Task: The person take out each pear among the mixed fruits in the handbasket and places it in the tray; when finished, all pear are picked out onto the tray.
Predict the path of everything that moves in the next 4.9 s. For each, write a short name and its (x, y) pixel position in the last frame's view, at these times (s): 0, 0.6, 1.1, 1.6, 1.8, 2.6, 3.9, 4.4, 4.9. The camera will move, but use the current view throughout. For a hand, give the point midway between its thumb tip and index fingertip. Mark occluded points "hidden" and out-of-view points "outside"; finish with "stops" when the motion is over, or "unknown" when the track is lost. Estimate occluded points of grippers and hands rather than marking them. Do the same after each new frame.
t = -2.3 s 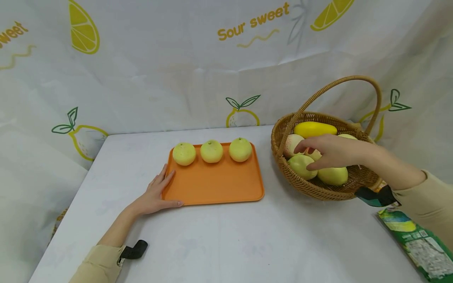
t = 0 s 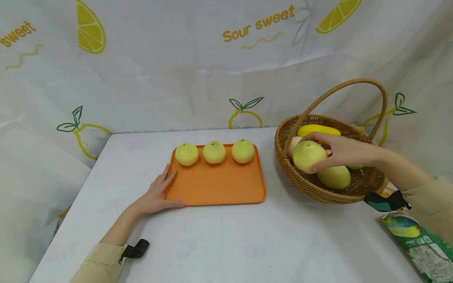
round yellow-green pear: (309, 156) (309, 158) (287, 166) (258, 176) (245, 179) (224, 186) (187, 187) (181, 186) (181, 187)
right hand: (310, 156) (315, 153) (289, 163) (260, 174) (248, 176) (225, 183) (189, 185) (183, 184) (189, 186)

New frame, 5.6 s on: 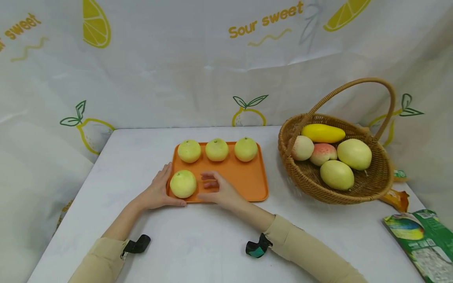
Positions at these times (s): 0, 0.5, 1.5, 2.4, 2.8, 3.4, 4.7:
round yellow-green pear: (337, 175) (337, 175) (337, 175) (337, 175) (337, 175) (336, 176) (322, 182)
right hand: (204, 185) (224, 189) (274, 184) (330, 171) (337, 173) (340, 173) (326, 185)

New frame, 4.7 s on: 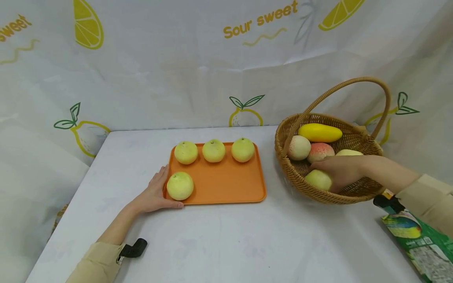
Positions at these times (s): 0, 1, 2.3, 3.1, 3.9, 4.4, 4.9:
round yellow-green pear: (319, 182) (310, 163) (282, 167) (255, 177) (236, 184) (227, 185) (217, 185)
right hand: (323, 185) (311, 162) (290, 160) (258, 174) (237, 182) (228, 184) (218, 185)

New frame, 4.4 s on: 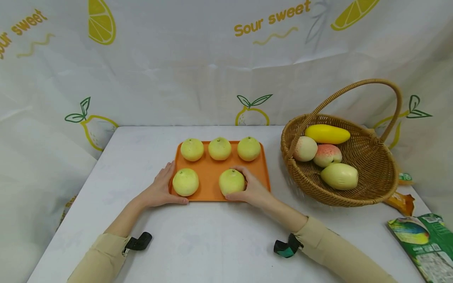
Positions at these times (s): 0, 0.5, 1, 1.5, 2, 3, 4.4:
round yellow-green pear: (232, 183) (223, 183) (220, 182) stops
right hand: (233, 182) (223, 183) (221, 182) (226, 181) (224, 184) (245, 186) (311, 173)

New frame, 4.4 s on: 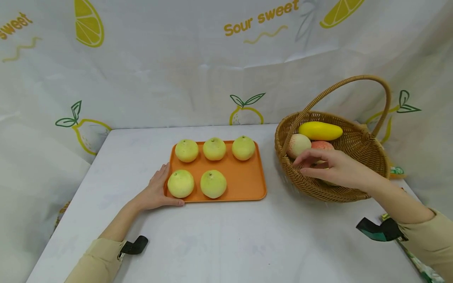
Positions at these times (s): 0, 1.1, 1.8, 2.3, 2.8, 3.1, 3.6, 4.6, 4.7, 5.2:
yellow-green pear with stem: hidden (334, 172) (335, 177) (333, 177) (326, 170) (327, 167) (325, 161) (302, 162) (298, 163) (284, 166)
right hand: (304, 170) (339, 167) (336, 176) (334, 176) (328, 170) (330, 164) (333, 159) (312, 159) (308, 159) (290, 164)

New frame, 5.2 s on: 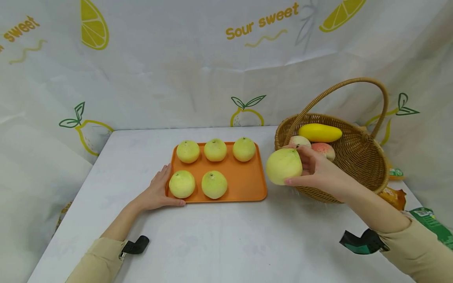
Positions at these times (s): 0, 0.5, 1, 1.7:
yellow-green pear with stem: (285, 167) (268, 174) (256, 181) hidden
right hand: (290, 165) (274, 173) (261, 180) unknown

